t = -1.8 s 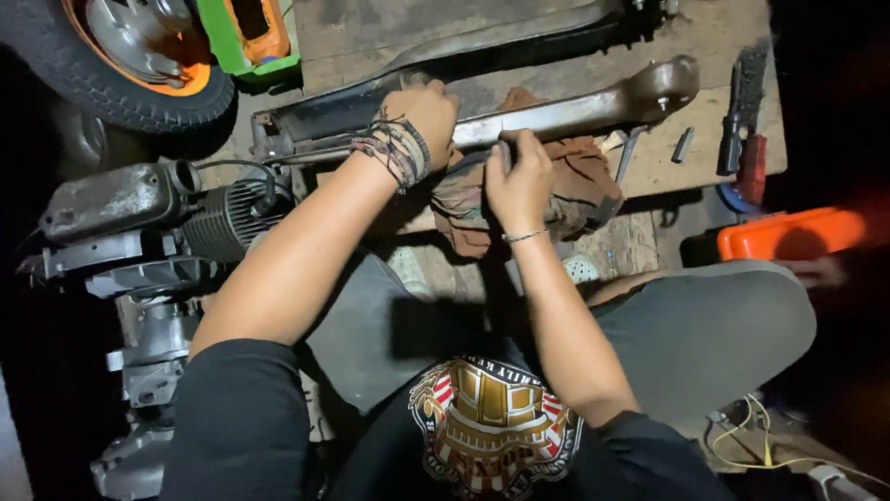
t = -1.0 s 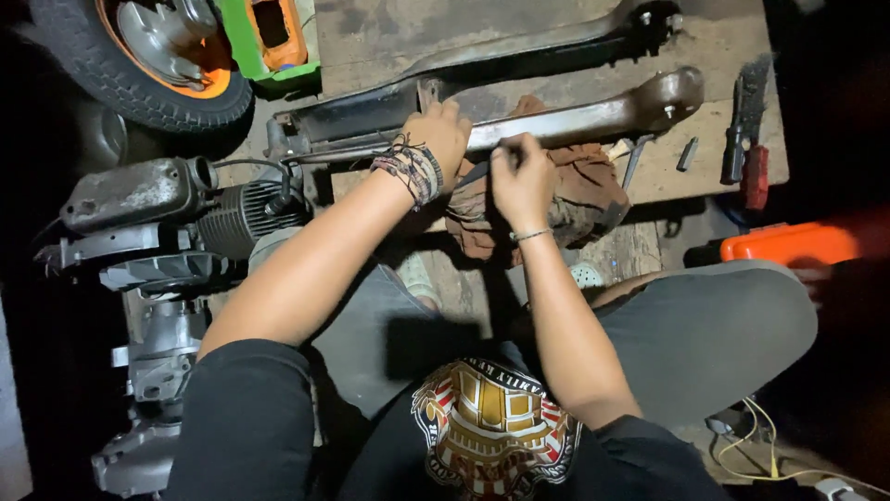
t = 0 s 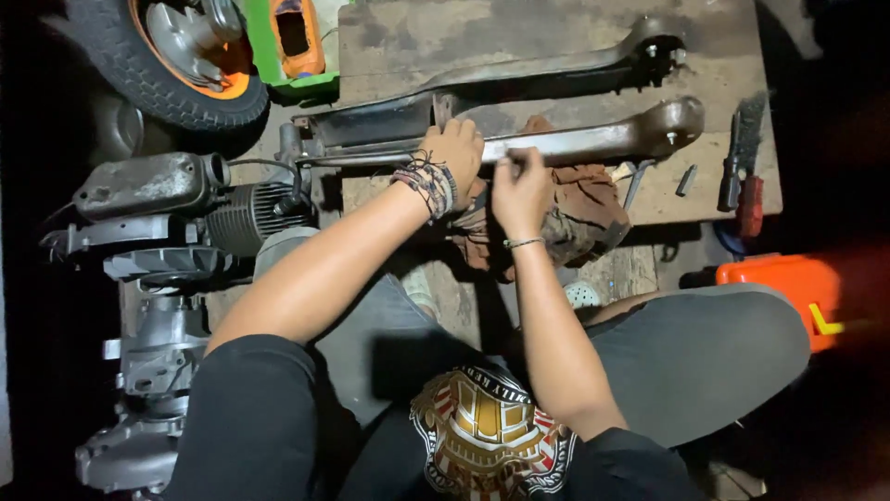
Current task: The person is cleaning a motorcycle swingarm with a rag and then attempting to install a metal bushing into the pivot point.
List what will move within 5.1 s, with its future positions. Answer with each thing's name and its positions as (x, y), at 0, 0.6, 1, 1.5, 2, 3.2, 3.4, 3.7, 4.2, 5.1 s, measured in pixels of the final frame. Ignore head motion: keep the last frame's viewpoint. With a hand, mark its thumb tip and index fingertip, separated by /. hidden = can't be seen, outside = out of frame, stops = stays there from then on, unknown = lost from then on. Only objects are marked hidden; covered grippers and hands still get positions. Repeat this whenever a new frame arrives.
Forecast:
left hand: (471, 193)/(474, 138) (476, 188)/(474, 140) (472, 187)/(475, 145) (475, 183)/(474, 144) (474, 175)/(473, 145) (473, 181)/(470, 145) (475, 185)/(469, 147) (477, 166)/(471, 148) (475, 168)/(470, 149) (476, 157)/(472, 148)

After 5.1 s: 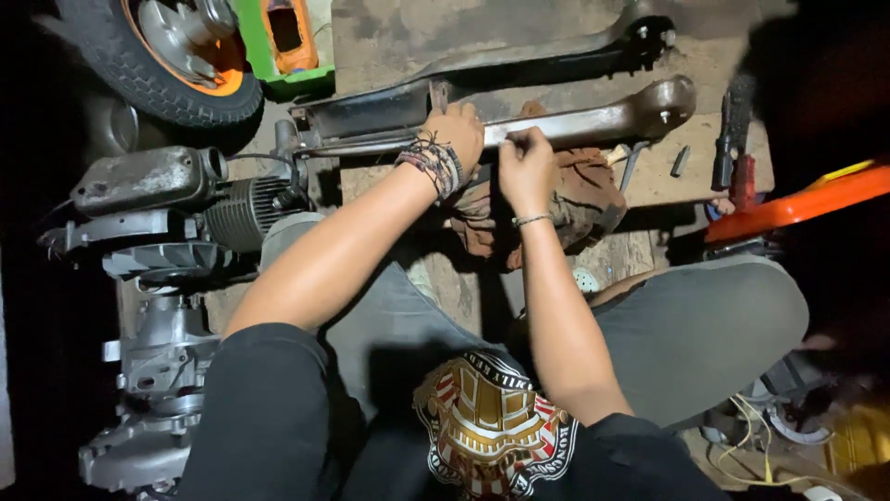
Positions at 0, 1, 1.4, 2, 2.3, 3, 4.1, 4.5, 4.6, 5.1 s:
small dark piece of sandpaper: (519, 143) (511, 161) (520, 162) (507, 171) (503, 171) (503, 177) (513, 166) (493, 163) (499, 163) (507, 158)
left hand: (473, 143)/(469, 134) (478, 174)/(475, 132) (476, 184)/(477, 132) (476, 182)/(473, 146) (475, 184)/(473, 149) (474, 189)/(477, 150) (474, 179)/(473, 151) (460, 161)/(445, 138) stops
right hand: (507, 146)/(509, 140) (506, 160)/(508, 156) (512, 162)/(515, 153) (503, 171)/(505, 158) (496, 172)/(498, 161) (495, 175)/(498, 163) (507, 163)/(508, 154) (490, 160)/(496, 148) stops

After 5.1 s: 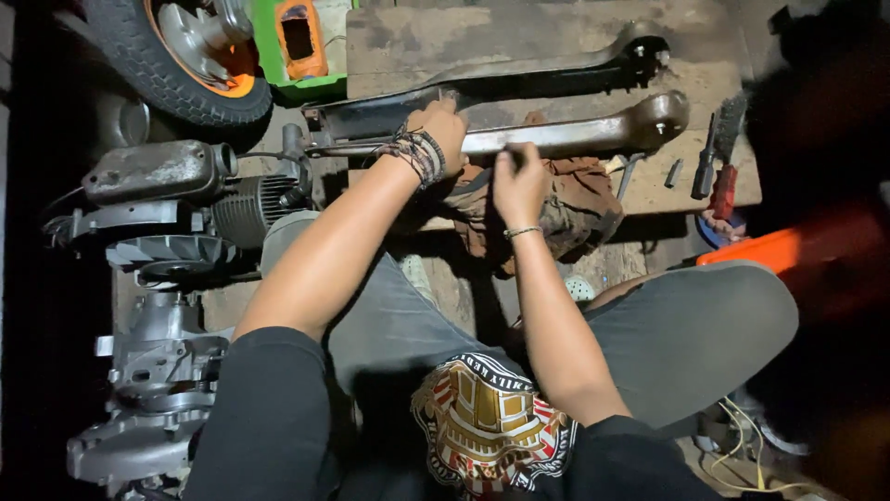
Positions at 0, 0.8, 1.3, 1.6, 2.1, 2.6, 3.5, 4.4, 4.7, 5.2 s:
small dark piece of sandpaper: (515, 157) (565, 167) (626, 145) (614, 145) (572, 146) (511, 153) (460, 164) (470, 158) (505, 148) (563, 145)
left hand: (467, 156)/(454, 133) (502, 172)/(505, 142) (524, 161)/(543, 124) (550, 152)/(551, 134) (528, 133)/(533, 129) (463, 113)/(461, 88) (424, 147)/(410, 148) (428, 155)/(417, 145) (445, 151)/(428, 143) (504, 158)/(502, 129)
right hand: (502, 155)/(506, 148) (558, 164)/(561, 154) (619, 140)/(617, 131) (605, 138)/(604, 131) (564, 142)/(559, 138) (499, 150)/(501, 147) (449, 163)/(450, 156) (463, 151)/(463, 145) (497, 146)/(496, 136) (556, 140)/(556, 135)

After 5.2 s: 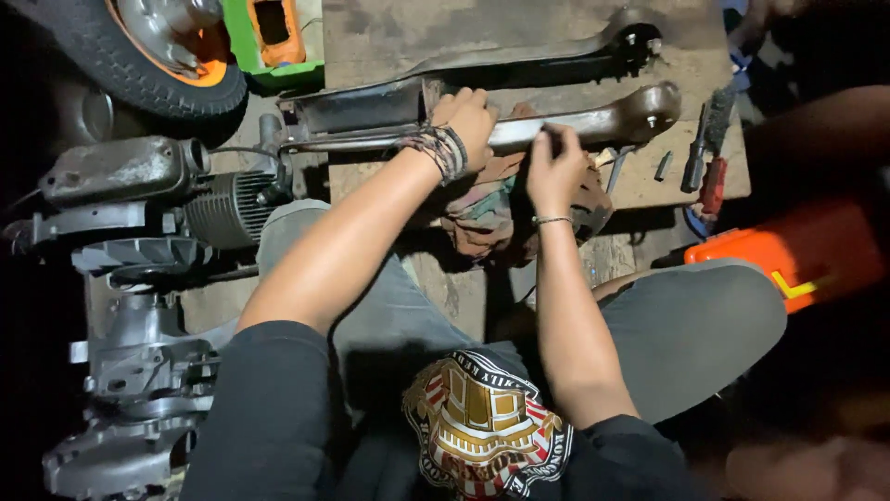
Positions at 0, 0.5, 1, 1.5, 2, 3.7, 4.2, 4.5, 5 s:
small dark piece of sandpaper: (552, 139) (570, 143) (589, 144) (692, 114) (682, 136) hidden (808, 104) (714, 124) (716, 113)
left hand: (491, 152)/(489, 121) (496, 150)/(493, 126) (514, 142)/(505, 116) (616, 120)/(635, 75) (657, 118)/(665, 85) outside (728, 78)/(742, 38) (669, 119)/(685, 86) (669, 114)/(678, 87)
right hand: (545, 134)/(545, 128) (565, 137)/(565, 127) (578, 136)/(575, 133) (682, 114)/(686, 106) (673, 143)/(694, 166) outside (808, 105)/(828, 89) (709, 126)/(716, 115) (712, 115)/(708, 109)

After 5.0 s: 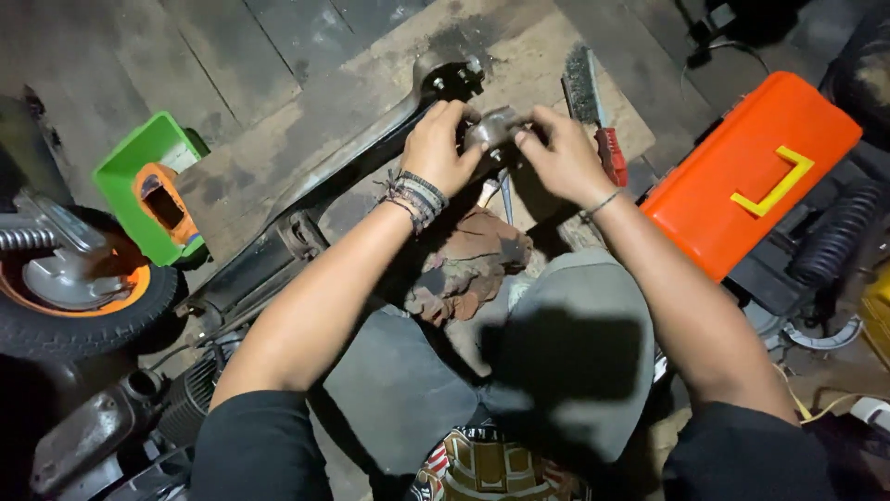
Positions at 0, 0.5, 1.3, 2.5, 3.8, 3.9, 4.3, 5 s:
right hand: (516, 134)/(513, 126) (516, 144)/(527, 140) (509, 142)/(514, 132) (513, 134)/(521, 123) (512, 137)/(529, 118) (505, 140)/(514, 124) (509, 138)/(521, 110) (504, 152)/(515, 139)

